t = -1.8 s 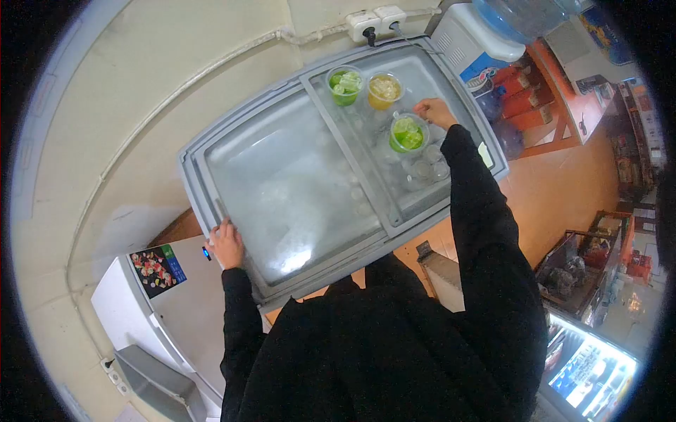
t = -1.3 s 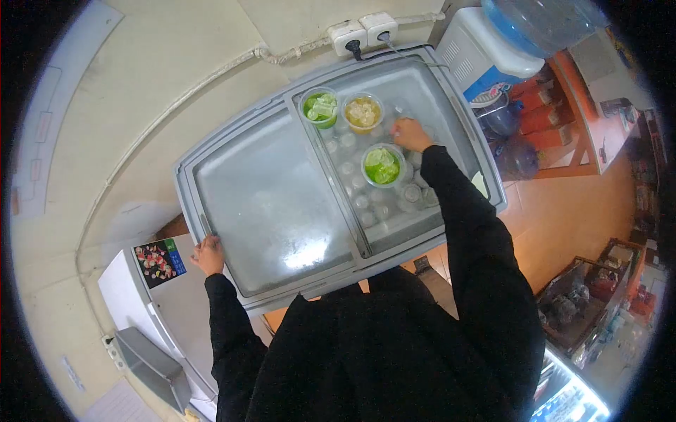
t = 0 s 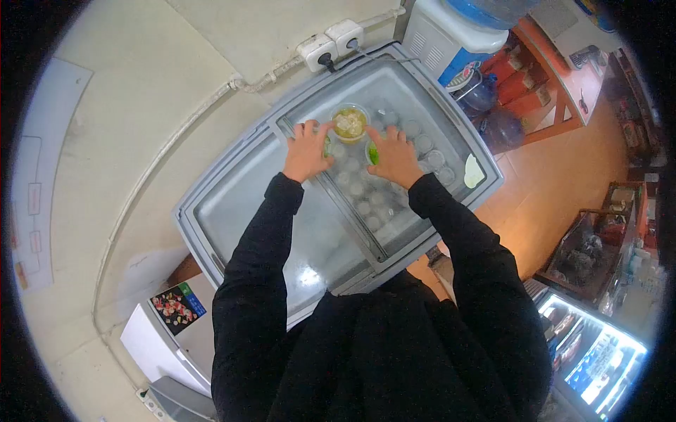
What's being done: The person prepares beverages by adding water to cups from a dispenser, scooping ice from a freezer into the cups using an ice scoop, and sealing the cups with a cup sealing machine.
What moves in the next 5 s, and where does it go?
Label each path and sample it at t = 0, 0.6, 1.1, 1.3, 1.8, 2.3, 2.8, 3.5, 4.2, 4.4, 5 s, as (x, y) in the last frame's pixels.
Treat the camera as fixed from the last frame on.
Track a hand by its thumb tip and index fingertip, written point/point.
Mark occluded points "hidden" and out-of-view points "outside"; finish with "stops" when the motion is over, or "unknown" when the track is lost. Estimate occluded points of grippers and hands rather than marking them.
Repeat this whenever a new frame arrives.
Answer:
clear cup of iced green drink: (320, 147) (328, 151) (329, 150) (331, 150) (330, 153) (336, 162) (336, 170) (347, 198) (345, 200) (350, 214) (361, 225)
clear cup of iced green drink: (380, 153) (387, 150) (384, 146) (385, 145) (383, 149) (388, 154) (383, 171) (383, 191) (385, 190) (386, 188) (367, 184)
clear cup of iced yellow drink: (350, 123) (350, 123) (350, 123) (352, 130) (352, 133) (355, 137) (349, 137) stops
left hand: (329, 159)/(332, 125) (336, 162)/(334, 135) (338, 159)/(337, 135) (342, 157)/(341, 136) (342, 156)/(338, 141) (348, 168)/(341, 142) (348, 187)/(330, 150) (353, 222)/(364, 186) (328, 209)/(327, 188) (332, 213)/(343, 191) (354, 212)/(360, 202)
right hand: (374, 167)/(374, 130) (378, 163)/(385, 130) (375, 156)/(379, 122) (374, 157)/(378, 121) (377, 164)/(374, 134) (381, 171)/(380, 134) (375, 187)/(379, 151) (390, 214)/(375, 174) (404, 193)/(398, 179) (408, 188)/(397, 177) (389, 180)/(378, 171)

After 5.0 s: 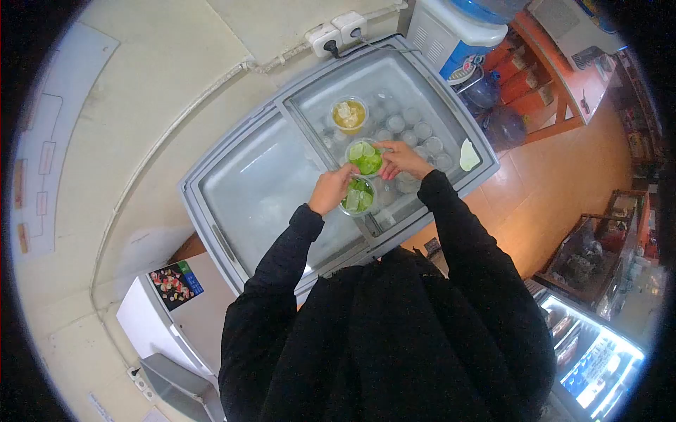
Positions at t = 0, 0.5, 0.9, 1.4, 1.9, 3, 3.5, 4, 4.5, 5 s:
clear cup of iced green drink: (357, 196) (356, 197) (355, 200) (438, 158) (562, 121) (641, 172) (650, 188) (652, 208) (649, 214) (649, 214)
clear cup of iced green drink: (364, 158) (361, 160) (362, 164) (446, 133) (562, 116) (640, 175) (649, 193) (650, 214) (646, 221) (649, 227)
clear cup of iced yellow drink: (349, 114) (349, 114) (379, 126) (511, 142) (580, 152) (641, 194) (647, 209) (645, 230) stops
left hand: (350, 180)/(355, 171) (348, 180)/(350, 174) (349, 180)/(353, 175) (438, 135)/(444, 134) (563, 110)/(566, 111) (642, 171)/(643, 172) (650, 188)/(651, 189) (652, 210)/(652, 211) (649, 217)/(649, 218) (650, 217)/(650, 218)
right hand: (384, 153)/(374, 146) (360, 113)/(358, 112) (395, 125)/(387, 124) (523, 151)/(517, 149) (587, 160)/(583, 153) (644, 199)/(643, 196) (649, 212)/(648, 211) (647, 230)/(646, 232) (648, 224)/(647, 223) (651, 227)/(651, 230)

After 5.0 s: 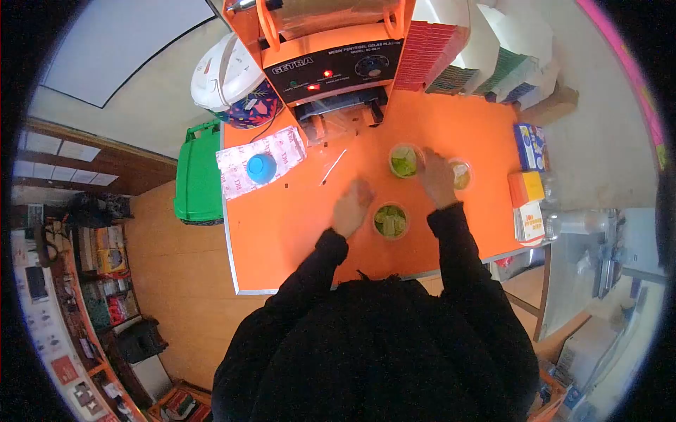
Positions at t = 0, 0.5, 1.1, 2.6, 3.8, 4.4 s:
clear cup of iced green drink: (405, 161) (410, 161) (410, 161) (410, 161) (375, 107) (349, 129)
clear plastic sealing film strip: (340, 124) (344, 135) (348, 158) (311, 82) (311, 74) (309, 65)
metal sliding cup tray of sealer: (338, 108) (338, 108) (338, 108) (357, 142) stops
left hand: (370, 194)/(362, 185) (314, 130)/(291, 131) (330, 135)/(349, 127) (287, 57)/(336, 63) (285, 47)/(320, 38) (282, 46)/(310, 31)
right hand: (417, 159)/(427, 149) (356, 138)/(367, 120) (362, 158)/(350, 159) (380, 185)/(371, 179) (374, 132)/(379, 80) (355, 196)/(347, 144)

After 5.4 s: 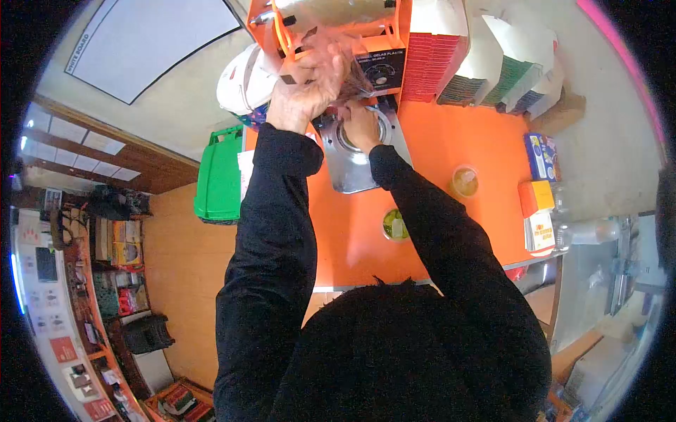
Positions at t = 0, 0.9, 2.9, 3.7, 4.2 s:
clear plastic sealing film strip: (327, 69) (333, 66) (334, 68) (390, 182) (391, 173)
metal sliding cup tray of sealer: (359, 148) (362, 135) (355, 111) stops
left hand: (312, 51)/(332, 46) (312, 45)/(338, 39) (325, 48)/(334, 43) (388, 193)/(396, 189) (359, 119)/(382, 124)
right hand: (341, 111)/(343, 109) (378, 176)/(377, 169) outside (367, 130)/(351, 132) (373, 149)/(358, 147)

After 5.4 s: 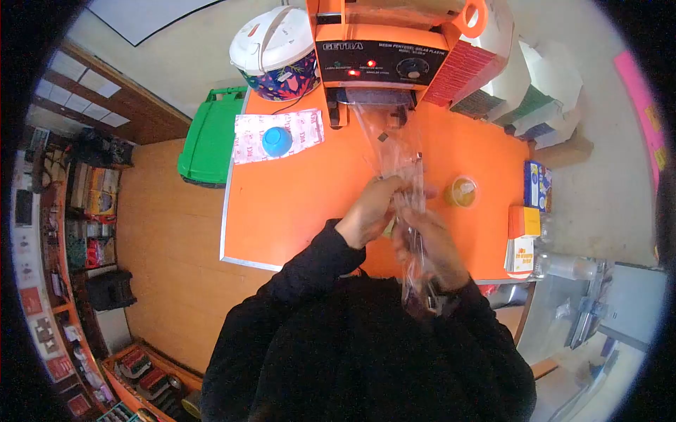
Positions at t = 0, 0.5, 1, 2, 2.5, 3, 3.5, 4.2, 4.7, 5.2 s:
clear plastic sealing film strip: (407, 195) (404, 170) (395, 167) (407, 152) (404, 158) (401, 156) (399, 151) (396, 148) (391, 117) (410, 81)
metal sliding cup tray of sealer: (372, 98) (372, 98) (372, 98) (372, 98) (372, 98) (365, 95) (359, 93) (365, 81) (365, 81) hidden
left hand: (405, 176)/(419, 170) (411, 160)/(425, 157) (410, 169)/(422, 170) (416, 120)/(430, 118) (413, 143)/(430, 135) (417, 143)/(432, 138) (414, 138)/(431, 134) (413, 141)/(429, 138) (401, 95)/(419, 95) (393, 37)/(401, 33)

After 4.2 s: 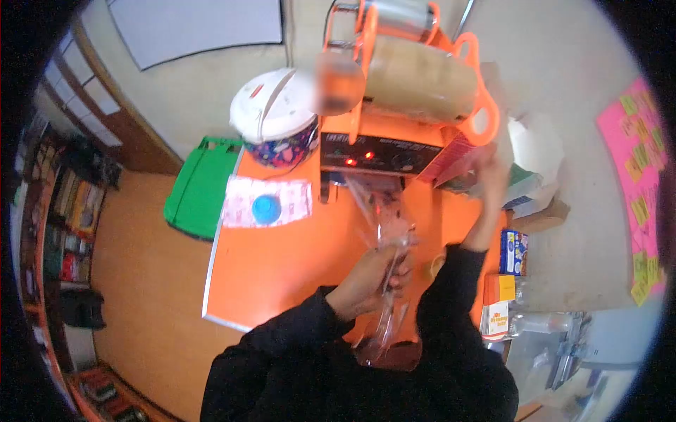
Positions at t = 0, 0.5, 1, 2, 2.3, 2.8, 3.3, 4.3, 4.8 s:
clear plastic sealing film strip: (389, 253) (387, 226) (406, 184) (409, 198) (406, 195) (403, 196) (399, 185) (399, 184) (371, 243)
sealer lever with black grip: (465, 16) (492, 10) (529, 63) (502, 204) (503, 203) (502, 197) (509, 175) (477, 16) hidden
left hand: (405, 248)/(418, 244) (399, 206)/(414, 205) (396, 137)/(403, 132) (395, 131)/(404, 127) (398, 131)/(404, 128) (397, 131)/(404, 128) (396, 132)/(403, 125) (399, 131)/(402, 131) (405, 183)/(416, 198)
right hand: (478, 152)/(471, 163) outside (579, 48)/(566, 45) (530, 245)/(510, 235) (530, 245)/(512, 235) (531, 239)/(513, 229) (555, 209)/(535, 208) outside (401, 207)/(395, 203)

